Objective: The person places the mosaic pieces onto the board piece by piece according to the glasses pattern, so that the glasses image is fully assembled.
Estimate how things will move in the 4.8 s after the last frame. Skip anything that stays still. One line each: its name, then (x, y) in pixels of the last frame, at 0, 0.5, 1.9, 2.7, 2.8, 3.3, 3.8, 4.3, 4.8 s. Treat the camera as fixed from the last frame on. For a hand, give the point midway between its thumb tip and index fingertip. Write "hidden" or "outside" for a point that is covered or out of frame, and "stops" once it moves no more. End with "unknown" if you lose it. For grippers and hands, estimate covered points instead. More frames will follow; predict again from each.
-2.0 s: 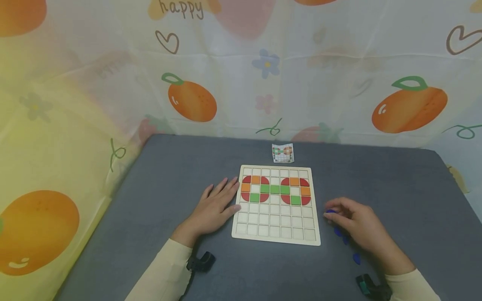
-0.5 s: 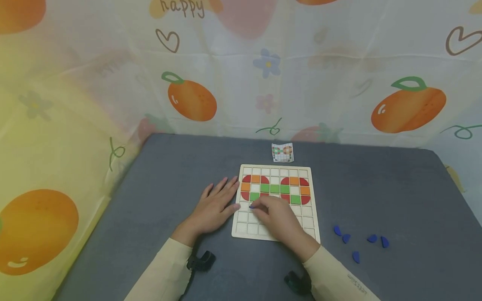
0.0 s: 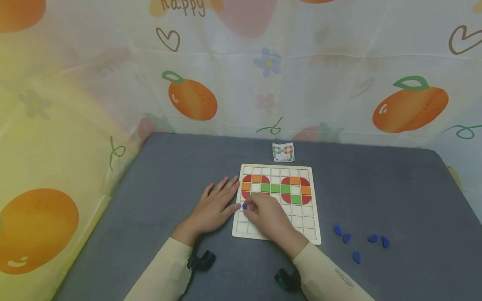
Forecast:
blue semicircle mosaic piece: (338, 230) (338, 230) (338, 230) (338, 230) (338, 230) (338, 230) (338, 230) (338, 227) (343, 217)
right hand: (240, 208) (240, 205) (261, 188) (310, 189) (319, 189) (342, 195) (331, 219) (332, 227) (335, 217)

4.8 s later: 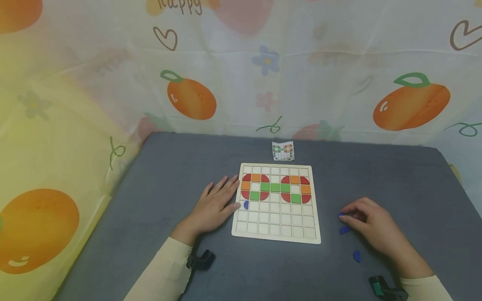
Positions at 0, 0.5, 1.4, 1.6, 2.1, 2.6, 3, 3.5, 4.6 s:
blue semicircle mosaic piece: (343, 216) (347, 213) (346, 215) (346, 214) (345, 209) (329, 209) (307, 211) (269, 216) (245, 215)
right hand: (335, 216) (340, 215) (341, 215) (340, 215) (340, 212) (324, 211) (302, 213) (266, 217) (241, 214)

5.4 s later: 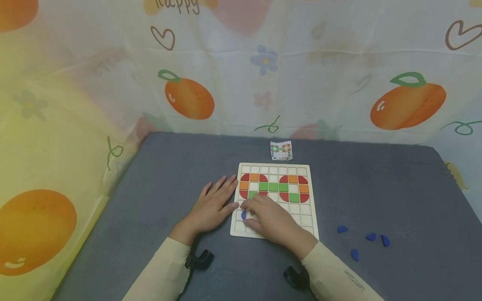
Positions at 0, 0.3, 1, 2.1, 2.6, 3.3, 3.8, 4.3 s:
blue semicircle mosaic piece: (342, 229) (342, 229) (342, 229) (342, 229) (340, 229) (337, 229) (334, 226) (330, 222)
right hand: (238, 214) (242, 205) (288, 188) (330, 208) (329, 222) (335, 227) (330, 227) (325, 223)

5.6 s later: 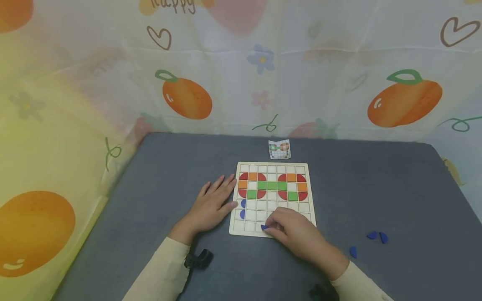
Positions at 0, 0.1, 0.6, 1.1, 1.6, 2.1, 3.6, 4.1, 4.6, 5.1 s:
blue semicircle mosaic piece: (264, 227) (259, 227) (248, 223) (248, 223) (248, 223) hidden (249, 224) stops
right hand: (261, 229) (256, 229) (245, 225) (244, 224) (244, 225) (240, 221) (321, 192) (357, 196) (387, 199) (365, 222)

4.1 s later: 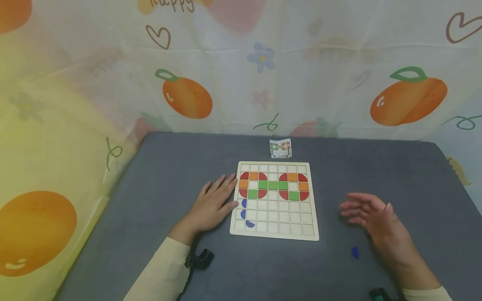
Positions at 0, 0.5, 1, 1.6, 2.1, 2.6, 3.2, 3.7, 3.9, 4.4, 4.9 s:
blue semicircle mosaic piece: (374, 235) (374, 235) (374, 235) (372, 232) (372, 226) (377, 216) (350, 215) (320, 207) (312, 204) (305, 205) (303, 206)
right hand: (359, 196) (389, 200) (367, 222) (365, 233) (365, 224) (363, 215) (340, 212) (312, 206) (305, 204) (300, 204) (301, 207)

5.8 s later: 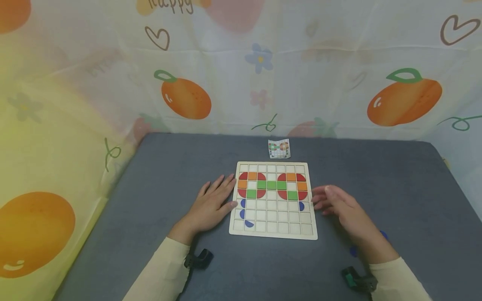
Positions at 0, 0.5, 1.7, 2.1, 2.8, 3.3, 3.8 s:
blue semicircle mosaic piece: (384, 235) (384, 235) (384, 235) (383, 233) (381, 227) (377, 225) (363, 221)
right hand: (312, 191) (343, 191) (372, 229) (373, 234) (371, 227) (367, 225) (353, 221)

